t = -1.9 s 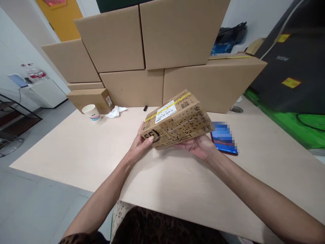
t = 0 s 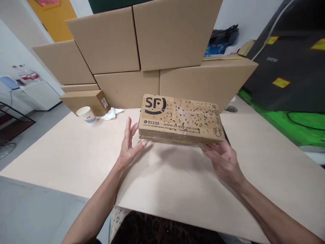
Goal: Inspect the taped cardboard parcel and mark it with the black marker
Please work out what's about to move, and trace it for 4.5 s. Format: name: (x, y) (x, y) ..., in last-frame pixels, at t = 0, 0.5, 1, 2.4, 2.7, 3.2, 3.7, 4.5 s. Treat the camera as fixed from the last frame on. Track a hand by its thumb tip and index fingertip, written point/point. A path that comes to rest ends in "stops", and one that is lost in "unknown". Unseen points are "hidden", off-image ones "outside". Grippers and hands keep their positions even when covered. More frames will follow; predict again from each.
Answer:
cardboard parcel with yellow tape: (181, 120) (173, 127) (161, 134) (170, 124) (171, 133) (179, 144) (186, 128) (150, 116)
black marker: hidden hidden (201, 116) (201, 116) (201, 116) (201, 116) (198, 117) (195, 119)
left hand: (146, 142)/(132, 118) (134, 131)/(133, 121) (112, 140)/(143, 122) (154, 139)/(152, 121) (150, 135)/(154, 122) (151, 136)/(157, 127) (160, 138)/(155, 123) (130, 122)/(132, 119)
right hand: (202, 146)/(202, 129) (210, 137)/(194, 133) (197, 139)/(185, 137) (196, 140)/(183, 133) (199, 139)/(187, 132) (201, 140)/(198, 130) (202, 136)/(199, 127) (198, 121)/(192, 119)

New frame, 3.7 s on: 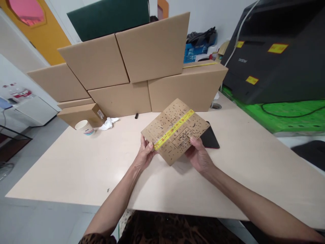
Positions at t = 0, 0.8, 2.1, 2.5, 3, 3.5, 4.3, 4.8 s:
cardboard parcel with yellow tape: (175, 131) (143, 124) (155, 129) stops
black marker: (186, 120) (185, 121) (171, 139) (166, 144) (168, 141) (167, 138) (165, 144) (167, 142)
left hand: (154, 144)/(149, 129) (126, 132)/(128, 128) (139, 134)/(132, 128) (141, 134)/(130, 131) stops
right hand: (189, 136)/(187, 129) (188, 122)/(183, 120) (152, 141)/(161, 141) (151, 142)/(155, 146) (151, 139)/(156, 143) (150, 139)/(156, 142) (150, 146)/(154, 148) (152, 146)/(157, 149)

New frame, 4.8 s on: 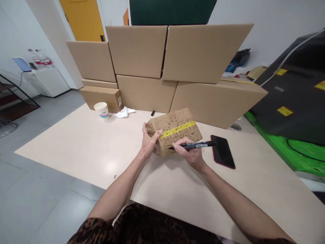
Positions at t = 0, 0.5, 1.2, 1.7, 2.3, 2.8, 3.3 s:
cardboard parcel with yellow tape: (173, 131) (174, 132) (174, 131) (172, 130) (178, 127) (157, 114) (131, 102)
black marker: (194, 145) (206, 143) (202, 149) (208, 150) (177, 154) (154, 146) hidden
left hand: (162, 129)/(144, 122) (162, 130)/(145, 123) (161, 128)/(144, 124) (158, 127)/(146, 121) (157, 129)/(151, 117) (137, 121)/(140, 116) (110, 118)/(113, 108)
right hand: (173, 145)/(176, 149) (181, 141)/(184, 147) (188, 154)/(199, 162) (195, 151)/(204, 157) (211, 139)/(200, 135) (166, 148)/(156, 146) (143, 133)/(139, 133)

